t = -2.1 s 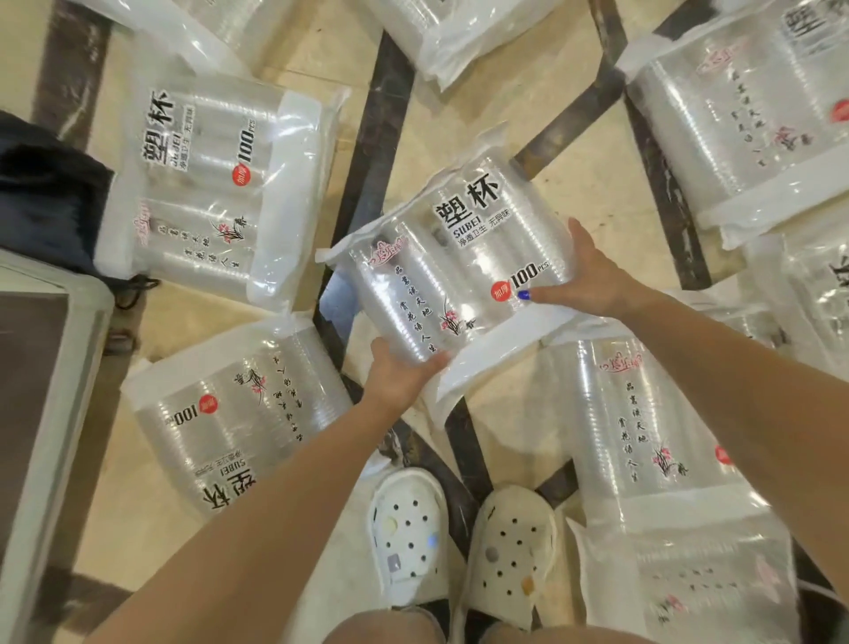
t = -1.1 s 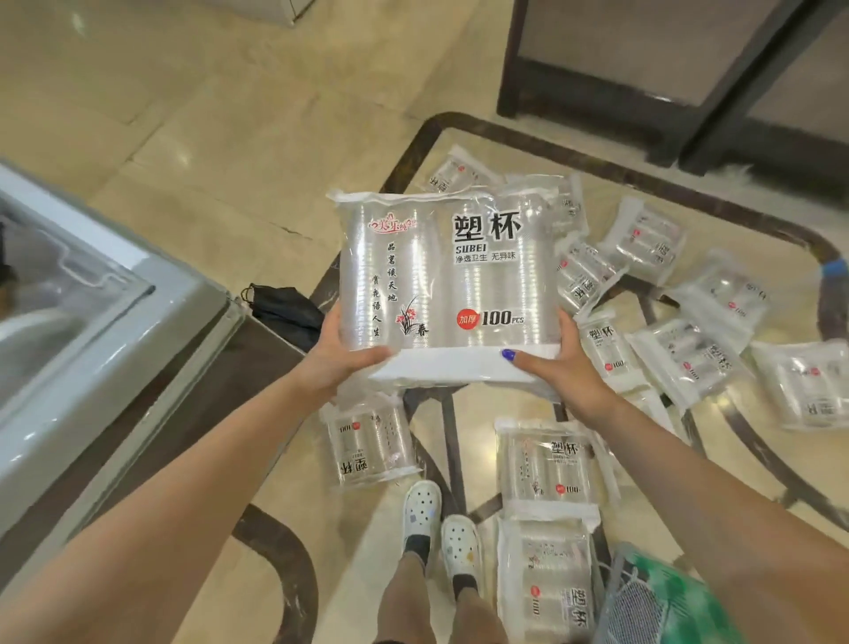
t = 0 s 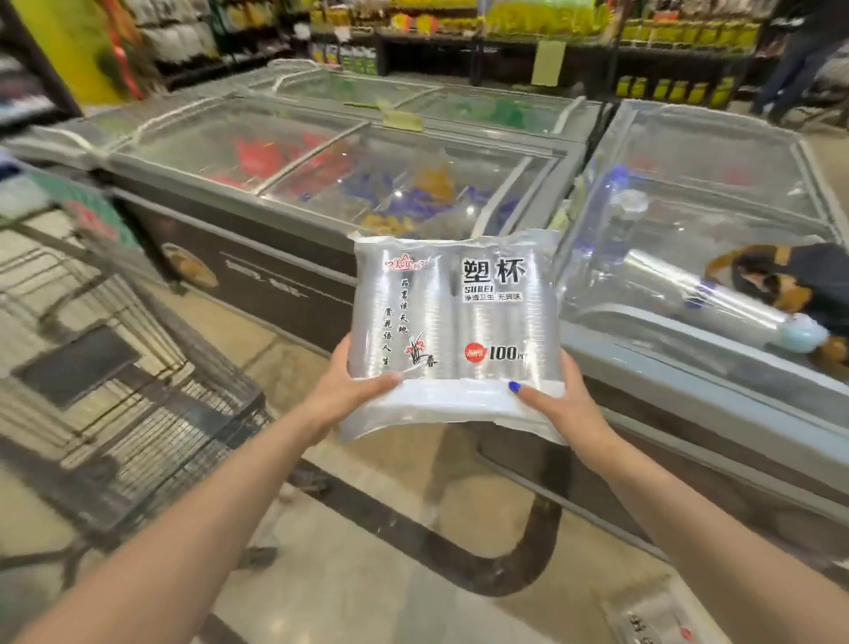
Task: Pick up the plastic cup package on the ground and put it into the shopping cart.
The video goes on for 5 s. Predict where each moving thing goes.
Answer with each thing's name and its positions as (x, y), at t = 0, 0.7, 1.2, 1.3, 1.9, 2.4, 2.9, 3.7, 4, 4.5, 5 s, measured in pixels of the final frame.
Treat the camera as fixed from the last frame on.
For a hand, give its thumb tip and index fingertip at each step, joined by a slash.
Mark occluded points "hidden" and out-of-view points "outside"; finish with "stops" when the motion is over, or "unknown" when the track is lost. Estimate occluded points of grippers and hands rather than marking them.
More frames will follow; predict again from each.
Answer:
clear pack of plastic cups: (455, 329) (100, 340) (62, 364) (76, 371) (128, 420) (115, 427) (122, 433) (118, 461) (118, 461) hidden hidden
left hand: (406, 381)/(376, 336) (70, 392)/(10, 400) (37, 406)/(1, 415) (52, 413)/(21, 421) (111, 457)/(89, 471) (96, 463)/(68, 477) (113, 470)/(85, 479) (135, 430)/(113, 412) (281, 384)/(281, 350) (749, 495)/(776, 424) outside
right hand: (510, 388)/(537, 344) (182, 343)/(182, 313) (124, 362)/(137, 342) (131, 367)/(145, 348) (162, 413)/(175, 395) (154, 414)/(176, 393) (167, 424)/(170, 403) (202, 426)/(201, 406) (332, 395)/(347, 366) (836, 564)/outside outside

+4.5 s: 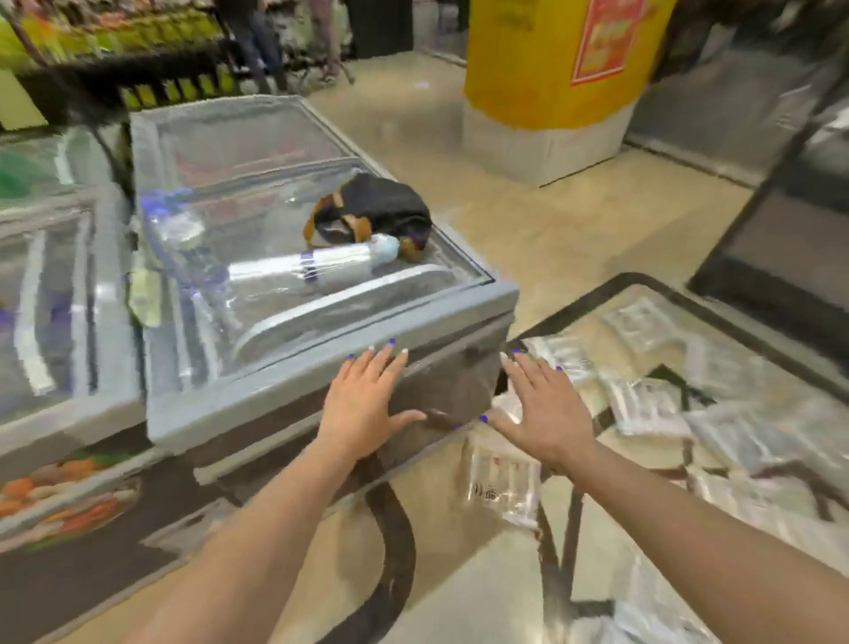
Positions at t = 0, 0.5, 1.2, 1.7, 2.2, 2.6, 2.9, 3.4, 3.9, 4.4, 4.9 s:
clear pack of plastic cups: (504, 481) (504, 481) (504, 481) (506, 475) (503, 484) (545, 441) (585, 366) (628, 222) (463, 159) outside hidden
left hand: (429, 411)/(405, 345) (633, 376)/(631, 321) (545, 414)/(541, 388) (488, 483)/(482, 458) (482, 491)/(468, 476) (519, 445)/(500, 426) (549, 367)/(534, 348) (582, 221)/(556, 210) (438, 183)/(382, 178) outside unknown
right hand: (487, 410)/(505, 352) (724, 418)/(775, 389) (581, 441)/(603, 422) (523, 503)/(543, 485) (519, 502)/(541, 504) (565, 473)/(588, 467) (611, 397)/(641, 392) (684, 255)/(726, 234) (545, 190)/(565, 148) outside unknown

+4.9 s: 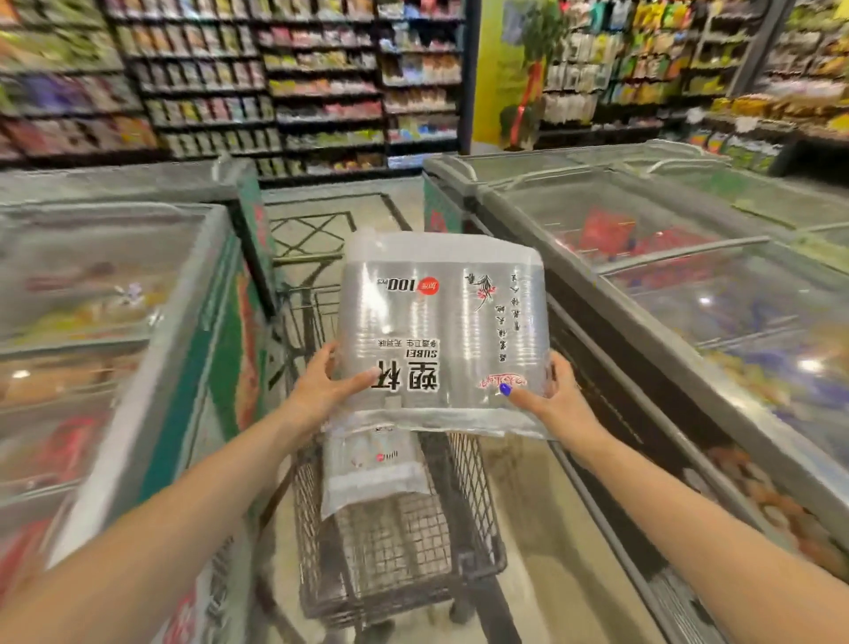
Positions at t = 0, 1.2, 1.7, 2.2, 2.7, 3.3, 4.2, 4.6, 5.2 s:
clear pack of plastic cups: (444, 332) (376, 461) (372, 457) (379, 466) stops
left hand: (384, 370)/(346, 340) (341, 454)/(329, 451) (351, 429)/(333, 429) (411, 356)/(405, 314) (680, 412)/(680, 349) unknown
right hand: (500, 396)/(530, 354) (404, 450)/(422, 444) (392, 435)/(410, 410) (428, 366)/(447, 330) (751, 434)/(824, 382) unknown

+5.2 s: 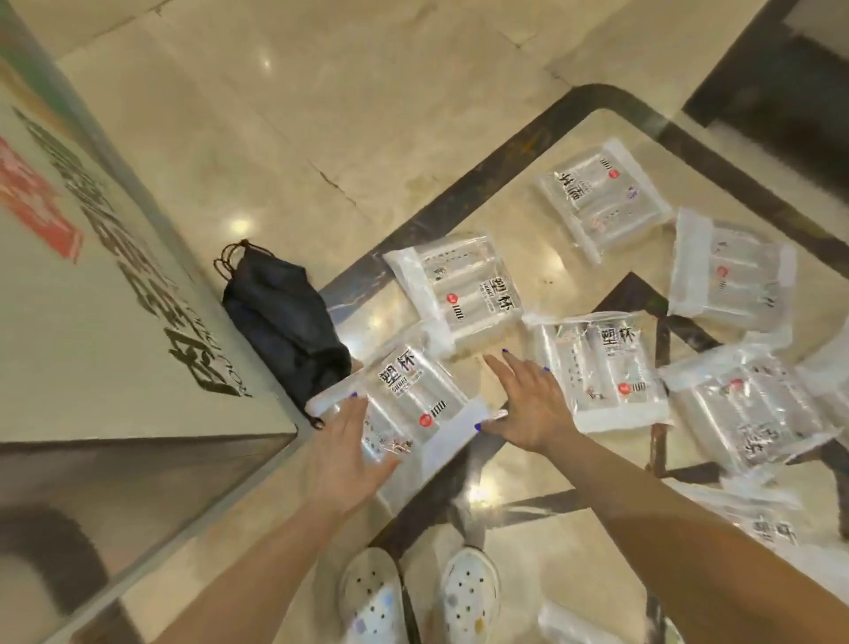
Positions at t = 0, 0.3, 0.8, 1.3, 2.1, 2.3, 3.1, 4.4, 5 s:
clear pack of plastic cups: (402, 412) (396, 417) (402, 429) (440, 263) hidden hidden hidden hidden hidden
left hand: (406, 449)/(366, 395) (385, 464)/(338, 442) (381, 481)/(349, 464) (330, 345)/(296, 295) unknown
right hand: (476, 421)/(489, 352) (447, 419)/(466, 362) (454, 442)/(478, 415) (544, 372)/(580, 310) unknown

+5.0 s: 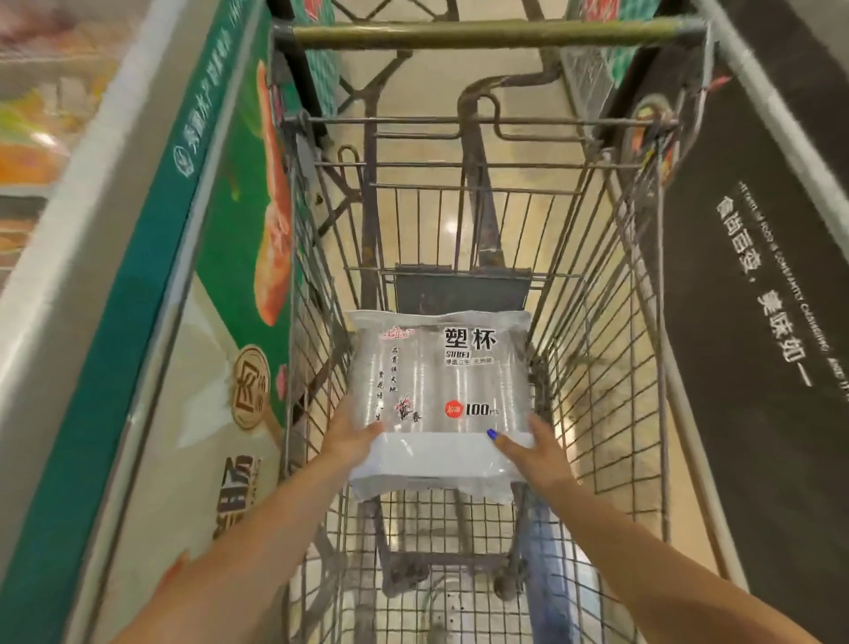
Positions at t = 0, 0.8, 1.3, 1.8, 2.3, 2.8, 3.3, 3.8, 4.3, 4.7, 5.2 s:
left hand: (384, 424)/(353, 391) (561, 358)/(565, 268) unknown
right hand: (493, 441)/(516, 416) (641, 448)/(710, 336) unknown

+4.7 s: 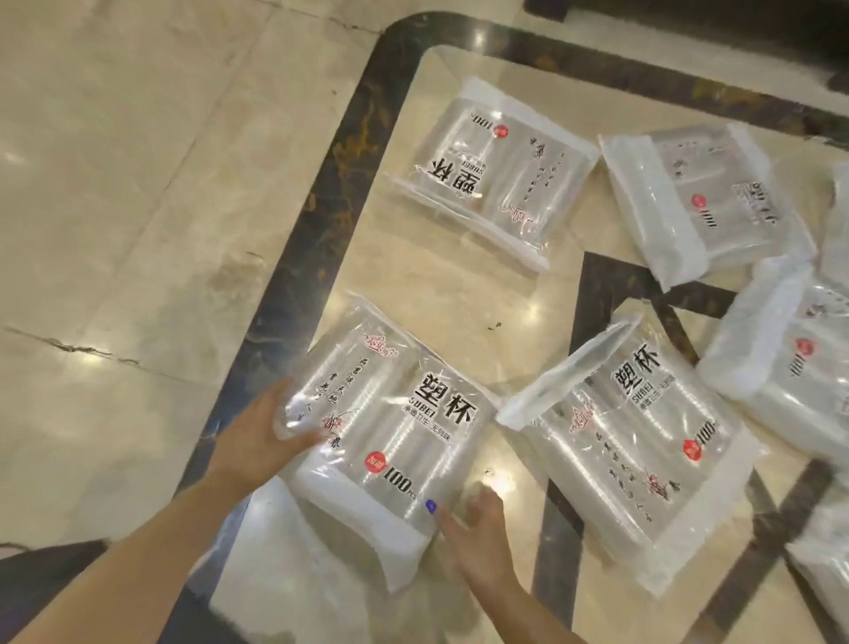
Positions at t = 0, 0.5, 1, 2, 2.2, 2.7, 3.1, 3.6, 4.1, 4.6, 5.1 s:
clear pack of plastic cups: (385, 432) (359, 449) hidden hidden hidden hidden hidden hidden hidden hidden hidden
left hand: (337, 432)/(292, 375) (281, 514)/(229, 470) unknown
right hand: (424, 508)/(466, 487) (425, 538)/(479, 475) unknown

